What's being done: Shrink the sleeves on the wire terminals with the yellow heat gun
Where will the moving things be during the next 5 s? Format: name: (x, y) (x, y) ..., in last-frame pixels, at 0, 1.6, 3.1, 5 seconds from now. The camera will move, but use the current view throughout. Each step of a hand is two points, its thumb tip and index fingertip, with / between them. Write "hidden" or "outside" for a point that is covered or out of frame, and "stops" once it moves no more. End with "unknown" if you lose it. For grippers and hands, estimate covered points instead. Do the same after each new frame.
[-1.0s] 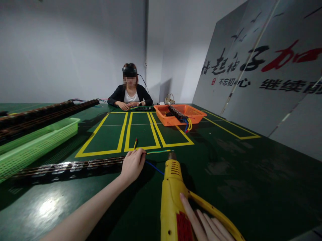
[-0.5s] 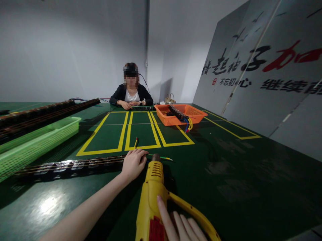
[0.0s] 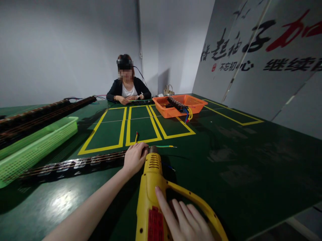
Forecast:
yellow heat gun: (153, 194) hidden (169, 191) (161, 192)

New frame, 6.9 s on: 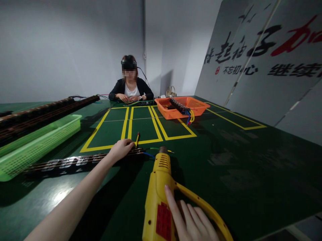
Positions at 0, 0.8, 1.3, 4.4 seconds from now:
yellow heat gun: (162, 194) (162, 196) (166, 196) (153, 195)
left hand: (135, 143)/(134, 147) (142, 145)/(142, 140) (146, 146)/(149, 144) (146, 152)/(150, 147)
right hand: (179, 221)/(166, 191) (182, 225)/(170, 195) (190, 228)/(176, 197) (175, 236)/(186, 213)

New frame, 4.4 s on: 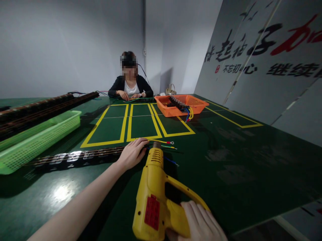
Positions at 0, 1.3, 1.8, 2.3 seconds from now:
yellow heat gun: (152, 187) (168, 181) (158, 184) (145, 187)
right hand: (172, 223)/(183, 204) (188, 217)/(197, 201) unknown

